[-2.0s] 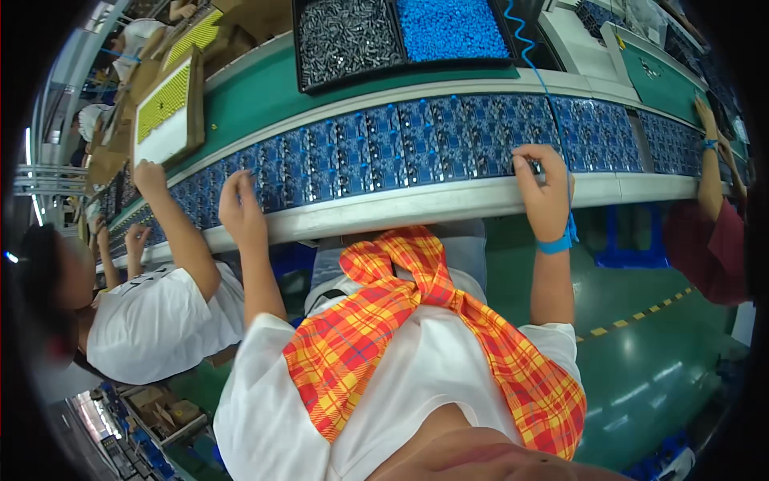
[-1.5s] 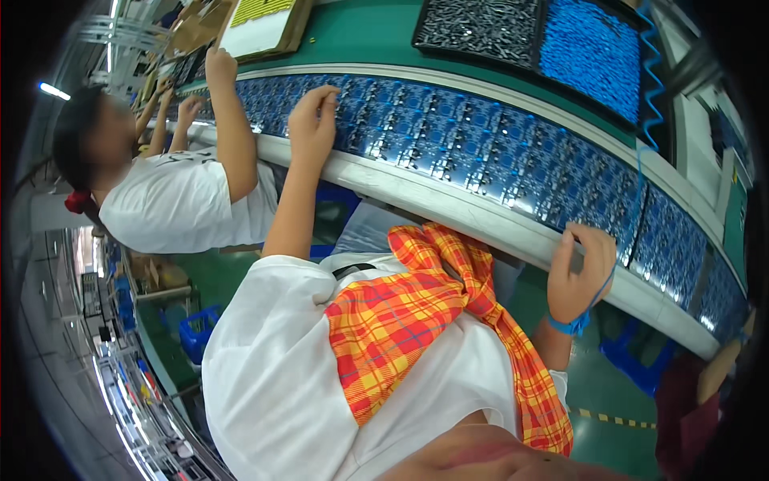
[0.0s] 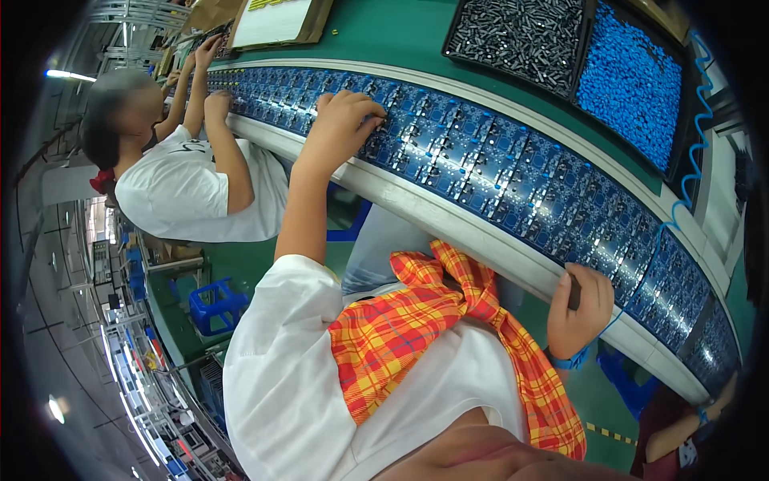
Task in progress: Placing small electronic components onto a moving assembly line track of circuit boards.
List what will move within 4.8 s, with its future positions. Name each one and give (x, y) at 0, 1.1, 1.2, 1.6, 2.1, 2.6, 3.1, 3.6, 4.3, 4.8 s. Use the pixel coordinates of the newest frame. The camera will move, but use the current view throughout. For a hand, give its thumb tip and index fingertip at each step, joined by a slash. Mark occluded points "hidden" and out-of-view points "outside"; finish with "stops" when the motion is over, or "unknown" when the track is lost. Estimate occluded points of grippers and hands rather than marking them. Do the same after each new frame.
left hand: (376, 119)/(380, 115) (338, 139)/(348, 130) (339, 147)/(347, 137) (347, 133)/(351, 124) (350, 127)/(355, 118) (356, 119)/(364, 111) (334, 112)/(340, 105) (326, 130)/(333, 120) (351, 139)/(356, 130) (365, 159)/(367, 146)
right hand: (569, 275)/(572, 266) (577, 276)/(580, 270) (576, 279)/(578, 270) (605, 279)/(611, 269) (596, 255)/(601, 251) (601, 248)/(607, 245) (613, 283)/(616, 282) (616, 301)/(622, 303) (616, 295)/(620, 301) (552, 201)/(560, 209)

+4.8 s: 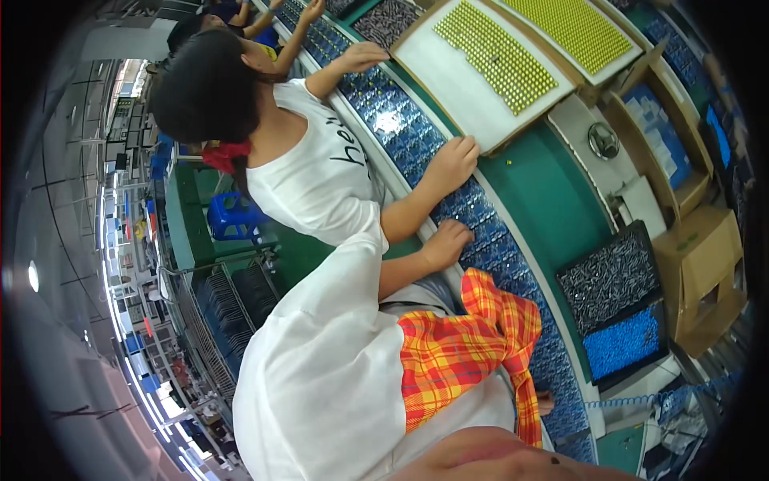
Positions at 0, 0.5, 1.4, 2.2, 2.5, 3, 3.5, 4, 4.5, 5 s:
small blue component: hidden hidden (561, 378) (561, 339) (561, 336) hidden hidden hidden hidden hidden
small black capacitor: hidden hidden hidden (493, 326) (518, 333) (530, 329) (540, 337) hidden hidden hidden
left hand: (462, 244)/(470, 238) (463, 233)/(469, 232) (467, 333)/(469, 334) (488, 325)/(497, 323) (515, 332)/(523, 327) (527, 329)/(534, 326) (539, 333)/(543, 333) (540, 334)/(543, 334) (548, 334)/(558, 332) (605, 281)/(609, 273)
right hand: (548, 330)/(548, 336) (545, 372)/(546, 375) (557, 380)/(564, 379) (564, 344)/(567, 339) (563, 341)/(566, 336) (558, 341)/(563, 337) (620, 318)/(624, 318) (633, 331)/(636, 326) (591, 358)/(594, 349) (545, 350)/(549, 345)

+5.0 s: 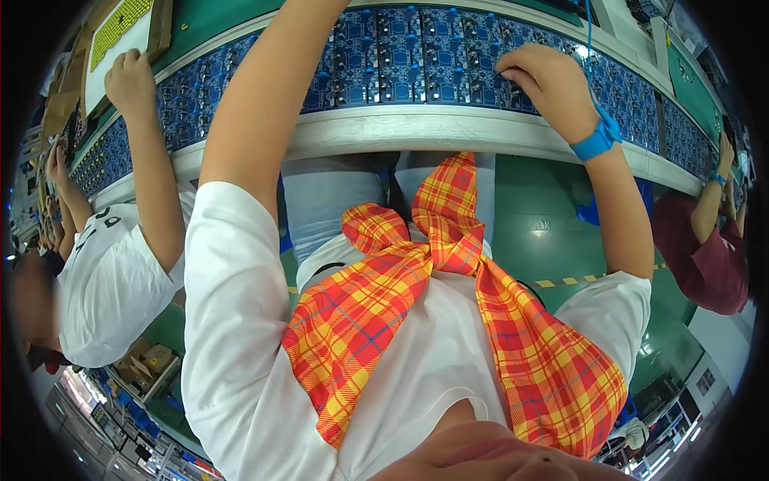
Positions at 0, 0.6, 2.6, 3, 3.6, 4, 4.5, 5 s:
left hand: outside (422, 52)/(431, 49) (428, 102)/(457, 98) (445, 115)/(468, 107) outside outside (477, 16)/(483, 11) (477, 18)/(483, 14)
right hand: (507, 71)/(500, 62) (502, 48)/(494, 40) unknown

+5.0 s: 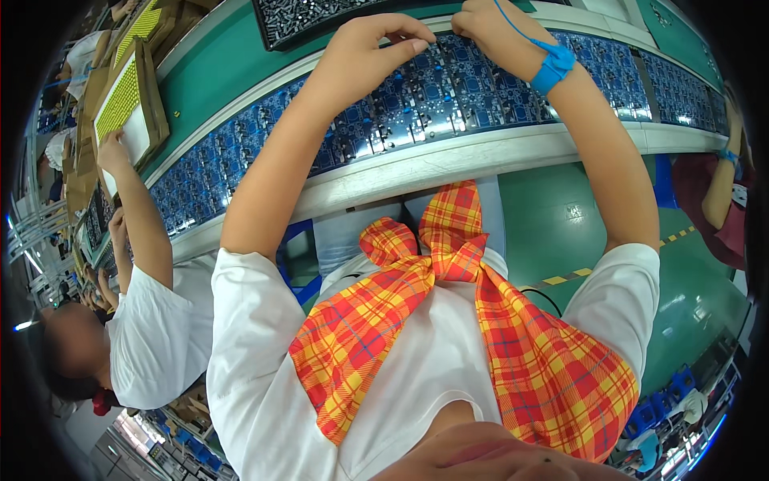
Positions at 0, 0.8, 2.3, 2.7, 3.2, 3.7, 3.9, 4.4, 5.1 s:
small black capacitor: hidden hidden hidden (431, 48) (433, 67) (456, 88) (460, 88) hidden hidden
left hand: (422, 46)/(429, 38) (452, 48)/(452, 45) outside (417, 50)/(422, 50) (421, 69)/(429, 59) (449, 85)/(456, 84) (450, 84)/(456, 85) (451, 86)/(463, 88) (448, 69)/(451, 70)
right hand: (464, 28)/(456, 27) outside (484, 56)/(480, 49) (478, 56)/(476, 49) outside outside outside outside (504, 46)/(495, 35)

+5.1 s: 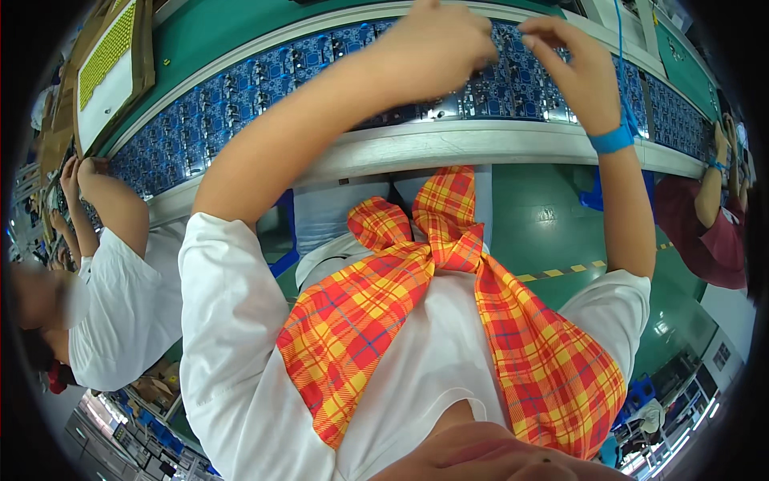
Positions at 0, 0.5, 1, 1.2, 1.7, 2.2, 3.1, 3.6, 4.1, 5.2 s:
small blue component: (525, 35) (502, 80) (500, 84) hidden hidden hidden hidden hidden hidden hidden
small black capacitor: hidden hidden hidden (465, 48) (463, 85) hidden hidden hidden hidden hidden
left hand: (472, 51)/(474, 53) outside outside (448, 44)/(454, 42) (453, 86)/(459, 80) (459, 100)/(464, 101) outside outside outside (485, 29)/(498, 20)
right hand: (532, 41)/(525, 29) (513, 79)/(507, 72) (514, 82)/(505, 72) (523, 54)/(506, 43) outside outside outside (518, 24)/(517, 22) (514, 22)/(513, 23) outside

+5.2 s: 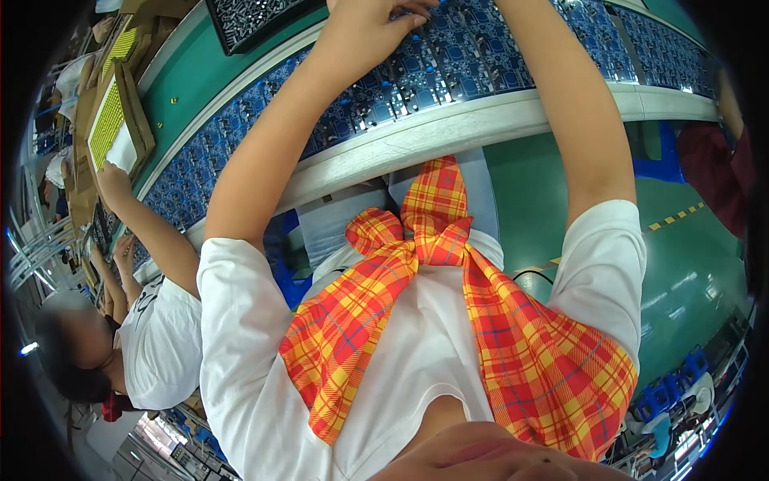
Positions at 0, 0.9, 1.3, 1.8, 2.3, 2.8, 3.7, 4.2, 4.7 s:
left hand: (420, 16)/(431, 2) (423, 25)/(443, 25) outside outside outside (403, 12)/(407, 7) (435, 56)/(433, 52) (437, 51)/(435, 47) outside
right hand: outside outside outside (472, 21)/(473, 19) (455, 22)/(452, 20) outside outside outside (482, 53)/(474, 48)

